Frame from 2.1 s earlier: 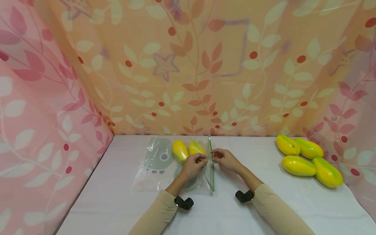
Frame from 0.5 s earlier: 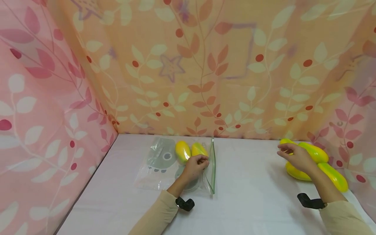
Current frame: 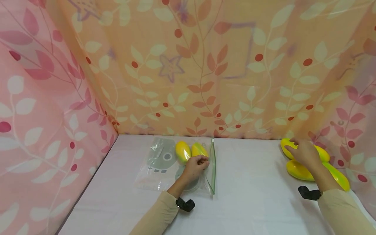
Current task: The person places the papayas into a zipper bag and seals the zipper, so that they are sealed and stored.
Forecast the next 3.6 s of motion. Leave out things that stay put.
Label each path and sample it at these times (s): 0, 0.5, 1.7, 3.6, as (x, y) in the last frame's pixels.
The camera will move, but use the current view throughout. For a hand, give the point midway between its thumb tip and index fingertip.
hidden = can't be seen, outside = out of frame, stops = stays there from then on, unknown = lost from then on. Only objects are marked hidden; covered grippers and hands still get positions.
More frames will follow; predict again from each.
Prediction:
yellow-green papaya: (290, 148) (289, 148) (288, 148) (281, 145)

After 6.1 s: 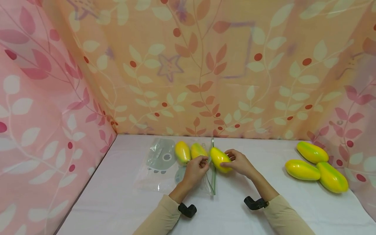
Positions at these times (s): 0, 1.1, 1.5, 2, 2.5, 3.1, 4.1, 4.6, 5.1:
yellow-green papaya: (183, 153) (174, 154) (170, 155) stops
yellow-green papaya: (199, 152) (190, 155) (186, 156) stops
yellow-green papaya: (221, 160) (207, 155) (202, 153) (200, 154) stops
right hand: (222, 159) (213, 160) (211, 158) (211, 158) (229, 150) (255, 143) (293, 160) (294, 166) (299, 170)

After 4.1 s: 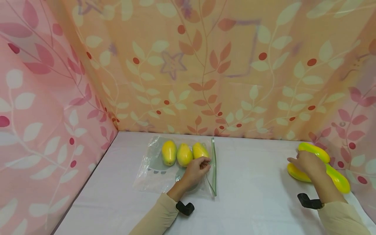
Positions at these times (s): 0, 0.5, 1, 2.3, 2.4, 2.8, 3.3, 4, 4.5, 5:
yellow-green papaya: (301, 172) (301, 172) (302, 170) (302, 169) (302, 170) (302, 170) (301, 169) (302, 170) (288, 167) (269, 164)
right hand: (294, 160) (295, 167) (300, 170) (301, 168) (302, 168) (302, 168) (302, 168) (304, 166) (291, 162) (272, 161)

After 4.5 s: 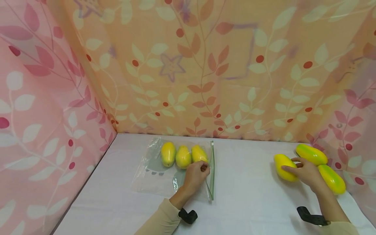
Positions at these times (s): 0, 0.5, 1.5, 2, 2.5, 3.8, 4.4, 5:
yellow-green papaya: (168, 155) (168, 155) (168, 155) (168, 155) (168, 155) (165, 155) (162, 155) (158, 155)
yellow-green papaya: (183, 157) (183, 157) (183, 157) (183, 157) (183, 157) (181, 157) (178, 157) (174, 157)
yellow-green papaya: (199, 156) (199, 156) (199, 156) (199, 156) (199, 156) (197, 156) (194, 156) (189, 156)
yellow-green papaya: (286, 168) (267, 165) (247, 163) (238, 162) (230, 164) (218, 165) (213, 163) (207, 159)
right hand: (289, 164) (270, 162) (249, 159) (239, 159) (230, 160) (217, 162) (216, 164) (212, 162)

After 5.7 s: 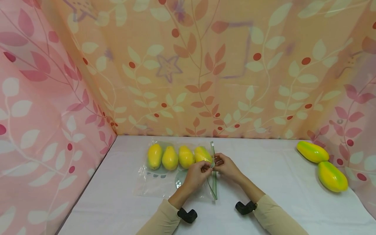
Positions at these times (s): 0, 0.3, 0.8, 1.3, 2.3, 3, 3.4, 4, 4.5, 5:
yellow-green papaya: (333, 177) (333, 177) (333, 177) (333, 177) (333, 177) (331, 177) (330, 176) (330, 177) (320, 174) (305, 169)
right hand: (212, 163) (219, 160) (242, 153) (267, 150) (322, 160) (334, 179) (333, 179) (333, 181) (323, 173) (307, 166)

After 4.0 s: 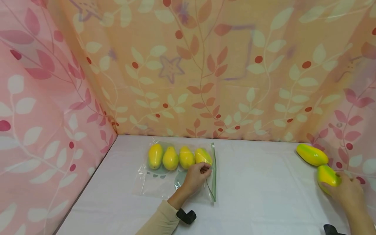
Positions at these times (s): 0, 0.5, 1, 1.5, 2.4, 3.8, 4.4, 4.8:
yellow-green papaya: (329, 180) (319, 176) (304, 171) (289, 166) (259, 164) (224, 182) (216, 181) (214, 181)
right hand: (332, 184) (322, 176) (307, 169) (290, 165) (261, 164) (223, 180) (217, 179) (218, 181)

